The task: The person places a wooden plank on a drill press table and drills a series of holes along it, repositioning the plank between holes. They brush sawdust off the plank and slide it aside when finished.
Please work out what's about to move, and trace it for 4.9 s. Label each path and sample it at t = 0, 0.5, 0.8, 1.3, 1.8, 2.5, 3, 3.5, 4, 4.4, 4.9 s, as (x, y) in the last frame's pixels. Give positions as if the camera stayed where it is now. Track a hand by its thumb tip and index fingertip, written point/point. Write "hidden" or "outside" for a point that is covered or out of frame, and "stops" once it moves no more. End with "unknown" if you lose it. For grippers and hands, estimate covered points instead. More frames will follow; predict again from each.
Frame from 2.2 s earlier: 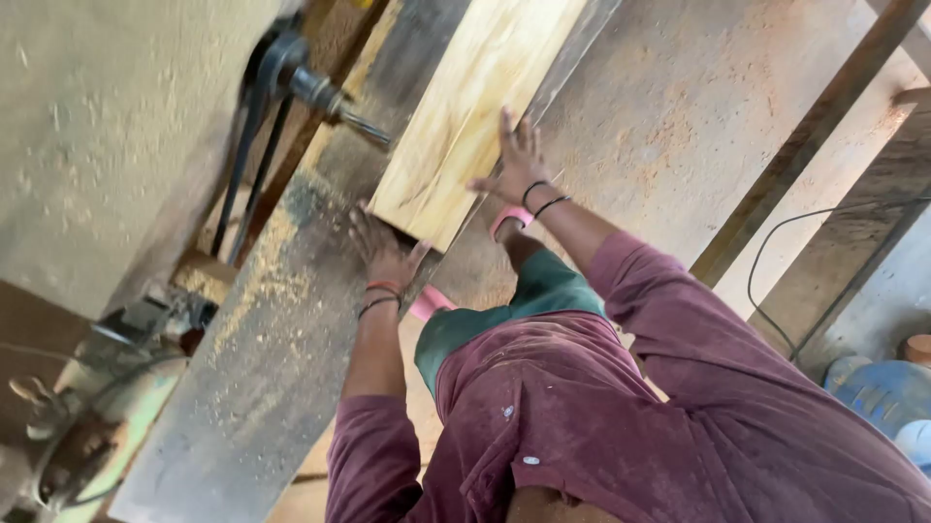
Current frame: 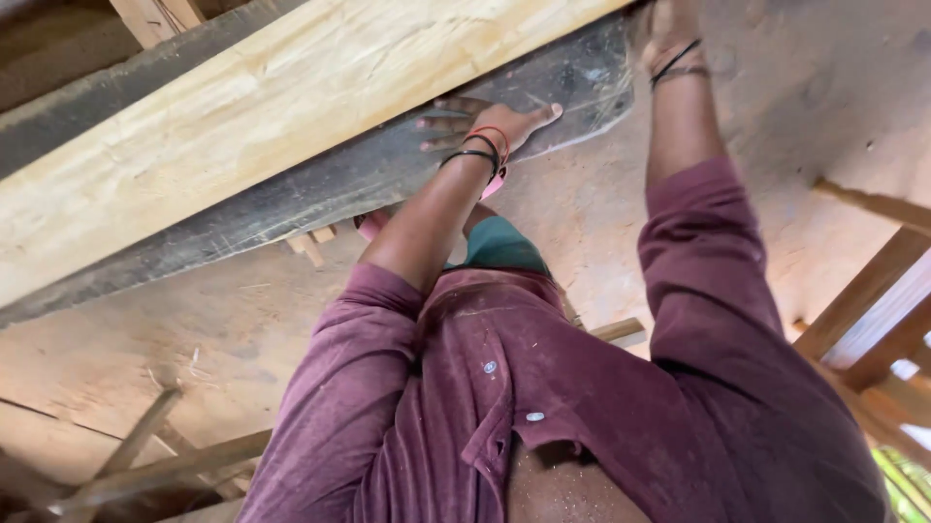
long pale wooden plank: (305, 94) (412, 51) (429, 79) (444, 106) (403, 106) (342, 134) (337, 134) (300, 185) (246, 186) stops
left hand: (557, 109)/(470, 108) (575, 77)/(472, 97) (557, 88)/(449, 121) (549, 91)/(444, 129) (526, 93)/(428, 127) (507, 124)/(405, 147) (489, 143)/(395, 163) (466, 142)/(377, 163) (407, 284)/(390, 281) (378, 383)/(360, 392) (353, 365)/(335, 367)
right hand: outside outside outside outside outside outside outside outside outside (422, 186)/(420, 175) (266, 254)/(245, 230)

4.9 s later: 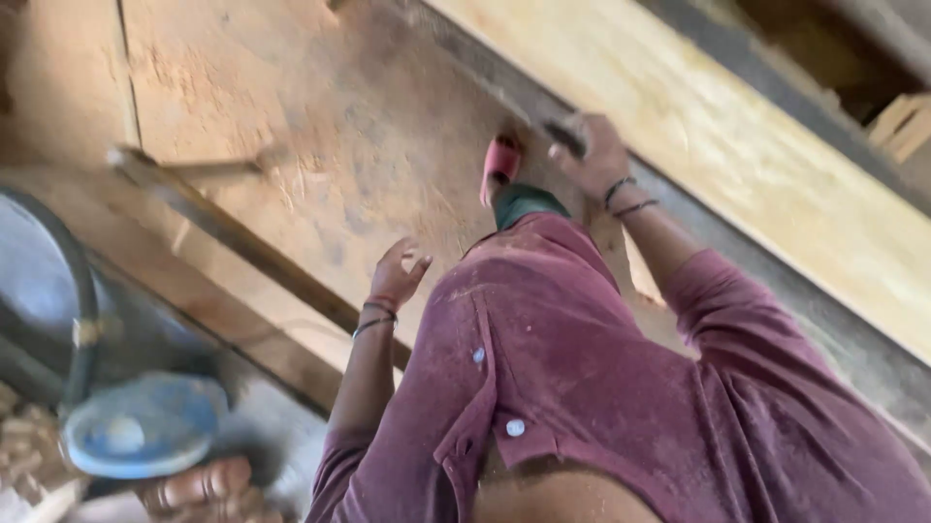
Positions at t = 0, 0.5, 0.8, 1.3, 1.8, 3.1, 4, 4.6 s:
long pale wooden plank: (713, 131) (626, 137) (604, 106) outside outside outside outside outside
left hand: (430, 266)/(412, 244) (356, 79)/(348, 63) outside outside outside outside outside outside
right hand: (554, 157)/(570, 129) (516, 111)/(556, 52) (532, 64)/(581, 34) (537, 30)/(573, 40) (510, 48)/(562, 42) (458, 66)/(492, 19) (457, 81)/(482, 39) (455, 91)/(479, 45)

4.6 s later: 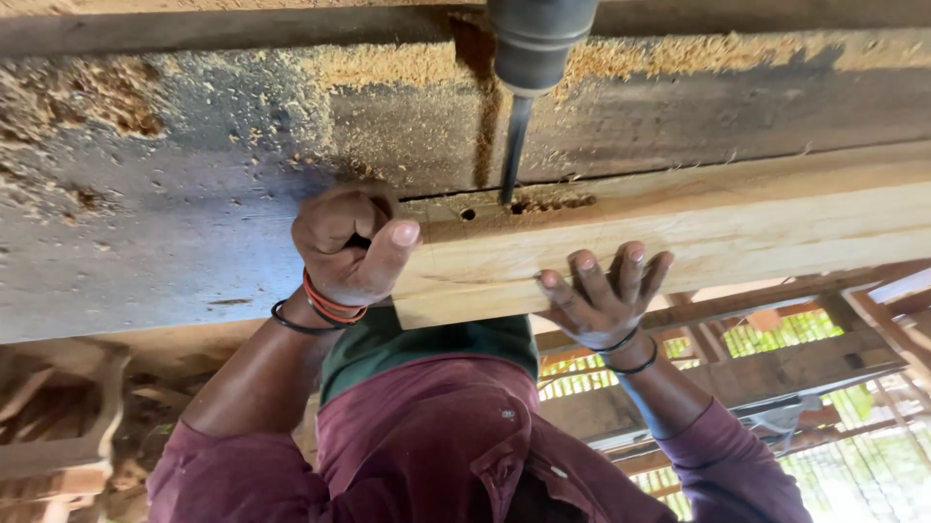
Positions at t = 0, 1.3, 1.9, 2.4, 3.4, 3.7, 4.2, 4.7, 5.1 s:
long pale wooden plank: (662, 232) (616, 210) (624, 190) (631, 172) (613, 176) (608, 168) (612, 163) (612, 154) (612, 147)
left hand: (410, 213)/(364, 239) (457, 225)/(462, 183) (416, 205)/(419, 153) (428, 191)/(423, 166) (418, 178)/(409, 162) (418, 173)/(403, 155) (429, 174)/(414, 152) (417, 118)/(395, 86) (405, 98)/(387, 71)
right hand: (538, 284)/(551, 263) (467, 286)/(558, 268) (615, 269)/(683, 253) (582, 248)/(618, 227) (588, 245)/(632, 226) (581, 244)/(602, 227) (581, 238)/(630, 220) (543, 230)/(581, 218) (576, 229)/(643, 216)

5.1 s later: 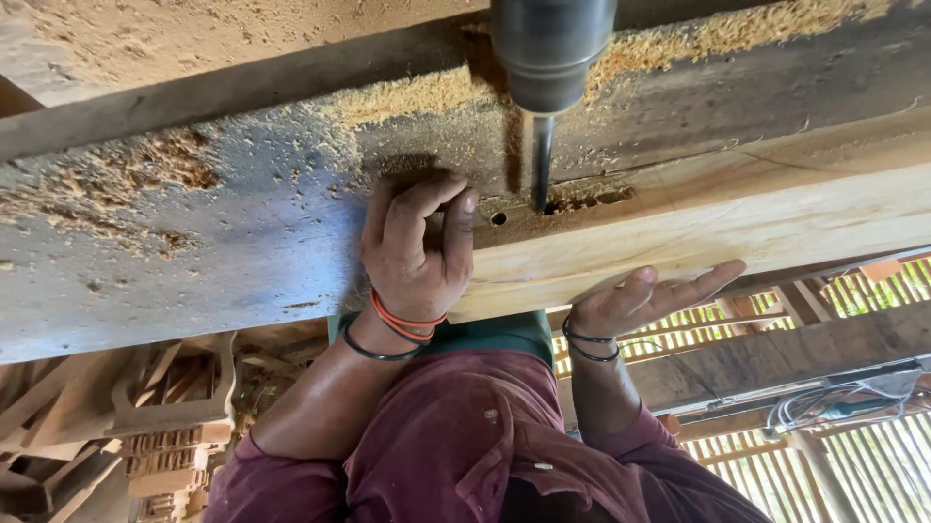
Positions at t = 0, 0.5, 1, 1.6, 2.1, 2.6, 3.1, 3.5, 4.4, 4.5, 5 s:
long pale wooden plank: (691, 215) (688, 210) (686, 202) (685, 200) (684, 199) (683, 196) (683, 195) (685, 197) (691, 199) (694, 198) (700, 197)
right hand: (647, 273)/(723, 259) (617, 278)/(671, 263) (601, 275)/(655, 259) (584, 253)/(657, 255) (602, 259)/(656, 255) (587, 258)/(655, 255) (598, 260)/(656, 253) (599, 259)/(660, 253) (661, 263)/(723, 244) (623, 261)/(689, 252) (653, 272)/(675, 257)

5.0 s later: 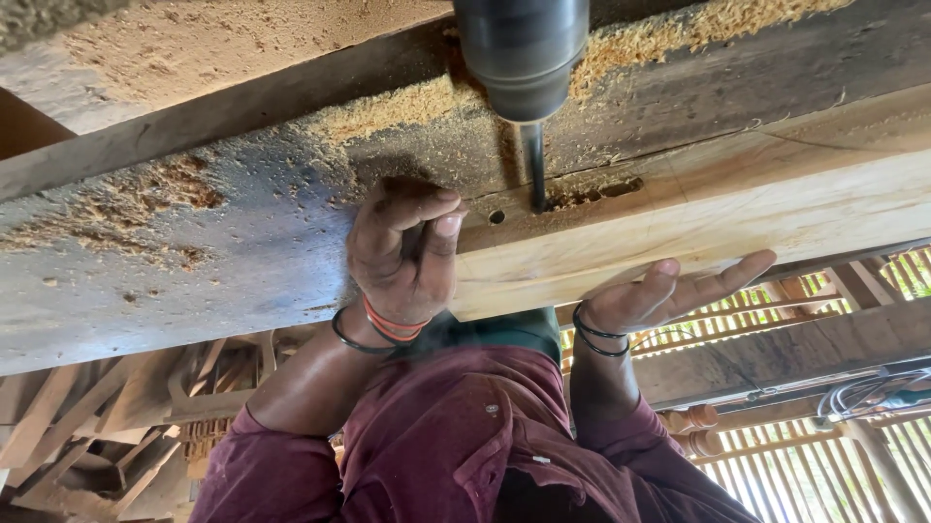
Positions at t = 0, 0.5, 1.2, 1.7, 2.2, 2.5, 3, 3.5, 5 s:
long pale wooden plank: (691, 203) (697, 204) (717, 245) (701, 273) (679, 246) (683, 247) (699, 269) (702, 268) (717, 261)
left hand: (453, 209)/(445, 200) (445, 212)/(438, 205) (446, 314)/(399, 269) (452, 362)/(428, 330) (446, 351)/(441, 315) (446, 349)/(441, 314) (444, 337)/(440, 312) (442, 333)/(437, 310) (459, 331)/(441, 310)
right hand: (655, 276)/(673, 262) (617, 266)/(682, 262) (690, 270)/(707, 286) (712, 273)/(769, 295) (732, 310)/(814, 305) (723, 299)/(796, 315) (713, 303)/(785, 370) (706, 326)/(779, 360) (736, 293)/(807, 361)

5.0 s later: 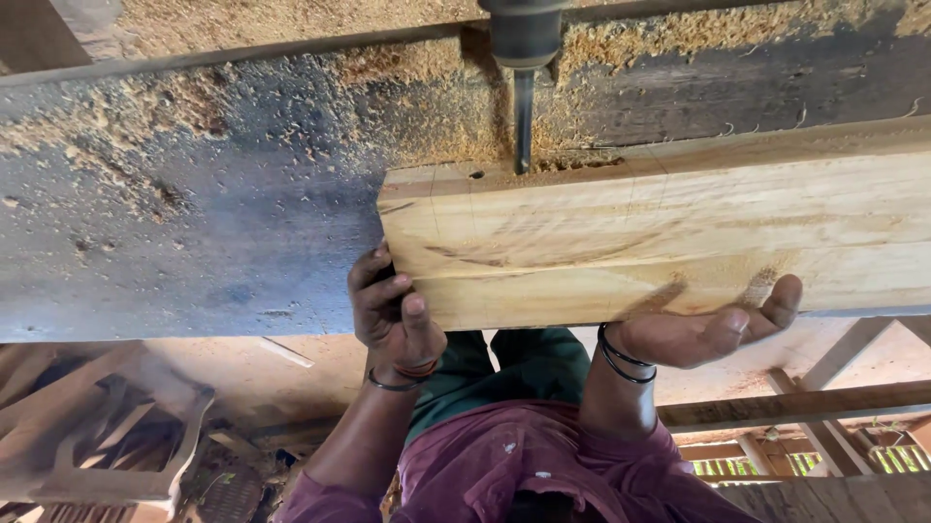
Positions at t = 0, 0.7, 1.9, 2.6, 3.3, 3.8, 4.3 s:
left hand: (417, 301)/(404, 280) (415, 289)/(403, 275) (399, 278)/(390, 271) (385, 278)/(374, 271) (387, 274)/(374, 267) stops
right hand: (677, 279)/(740, 319) (671, 276)/(741, 308) (677, 278)/(737, 313) (681, 262)/(720, 287) (692, 271)/(725, 282) (677, 235)/(733, 277) (687, 243)/(731, 279)

